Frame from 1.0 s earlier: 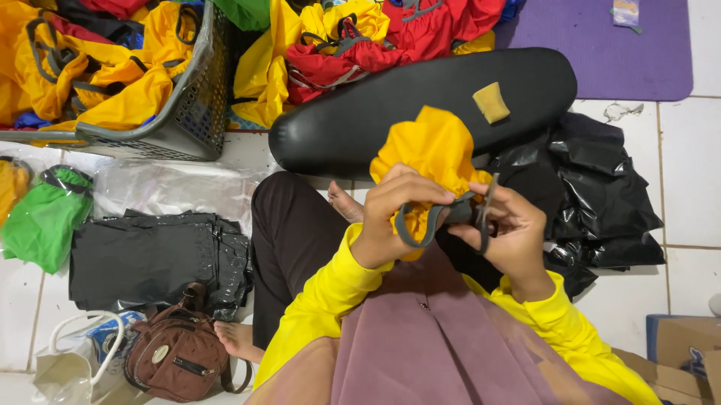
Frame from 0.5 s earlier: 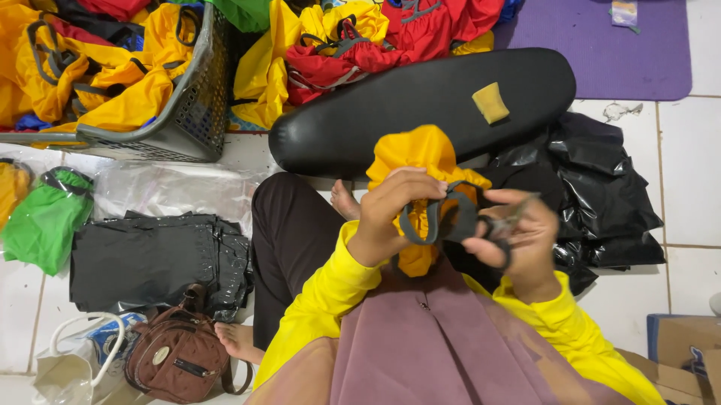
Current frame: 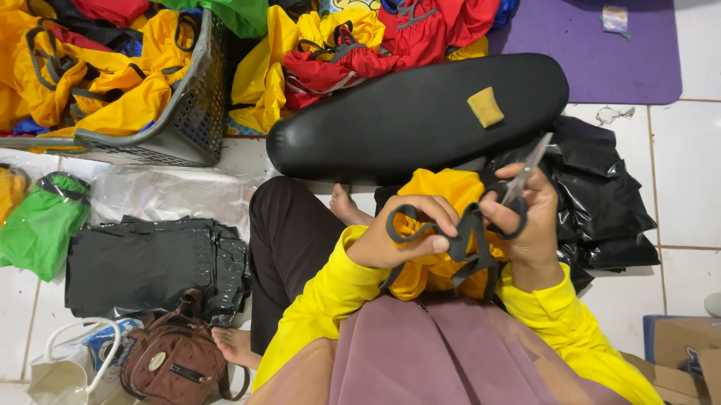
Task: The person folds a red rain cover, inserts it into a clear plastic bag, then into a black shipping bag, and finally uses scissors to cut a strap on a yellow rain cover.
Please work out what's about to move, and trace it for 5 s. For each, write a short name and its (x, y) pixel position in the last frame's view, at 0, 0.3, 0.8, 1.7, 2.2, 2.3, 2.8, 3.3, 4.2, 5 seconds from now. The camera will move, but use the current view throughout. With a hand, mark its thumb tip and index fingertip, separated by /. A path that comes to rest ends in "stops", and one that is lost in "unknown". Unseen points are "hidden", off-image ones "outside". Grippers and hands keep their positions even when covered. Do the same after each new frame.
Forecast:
yellow rain cover with gray straps: (442, 231) (434, 227) (376, 168) (399, 209) (399, 211) (399, 212) (401, 219) stops
black-handled scissors: (516, 189) (504, 171) (504, 223) (465, 212) (467, 204) (466, 202) (477, 204) (486, 216) (480, 214) (475, 211)
left hand: (449, 242)/(454, 233) (435, 197)/(430, 184) (409, 172)/(394, 151) (418, 184)/(413, 168) (416, 183)/(416, 172) (416, 183)/(416, 172) (421, 186)/(421, 175) (413, 187)/(414, 178) (422, 194)/(420, 183) (425, 194)/(423, 183)
right hand: (481, 206)/(501, 174) (471, 177)/(493, 156) (461, 239)/(497, 197) (465, 222)/(476, 195) (470, 217)/(481, 192) (474, 216)/(482, 190) (486, 189)/(494, 196) (460, 229)/(500, 201) (486, 215)/(497, 202) (477, 216)/(490, 199)

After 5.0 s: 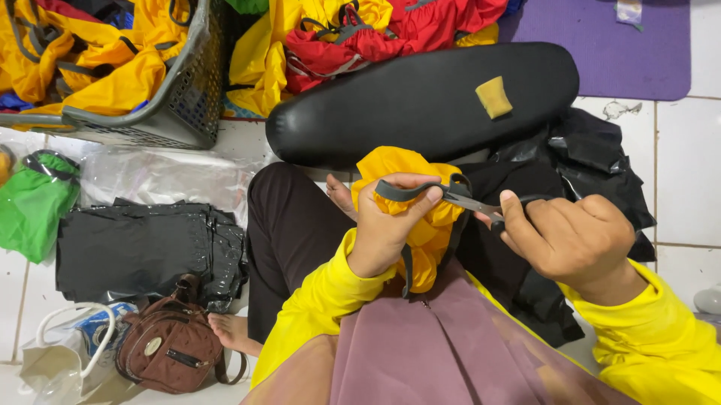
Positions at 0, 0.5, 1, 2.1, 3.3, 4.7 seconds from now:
yellow rain cover with gray straps: (413, 214) (413, 218) (411, 218) (414, 216) (391, 185) (376, 180)
black-handled scissors: (490, 210) (493, 210) (497, 208) (497, 207) (476, 174) (447, 181)
left hand: (439, 191)/(437, 179) (436, 187)/(437, 178) (437, 185)/(438, 176) (444, 187)/(444, 175) (429, 181)/(424, 167) (389, 152)/(382, 151)
right hand: (492, 215)/(507, 198) (487, 213)/(508, 194) (502, 196)/(517, 199) (514, 190)/(515, 195) (451, 174)/(469, 158) (432, 186)/(462, 170)

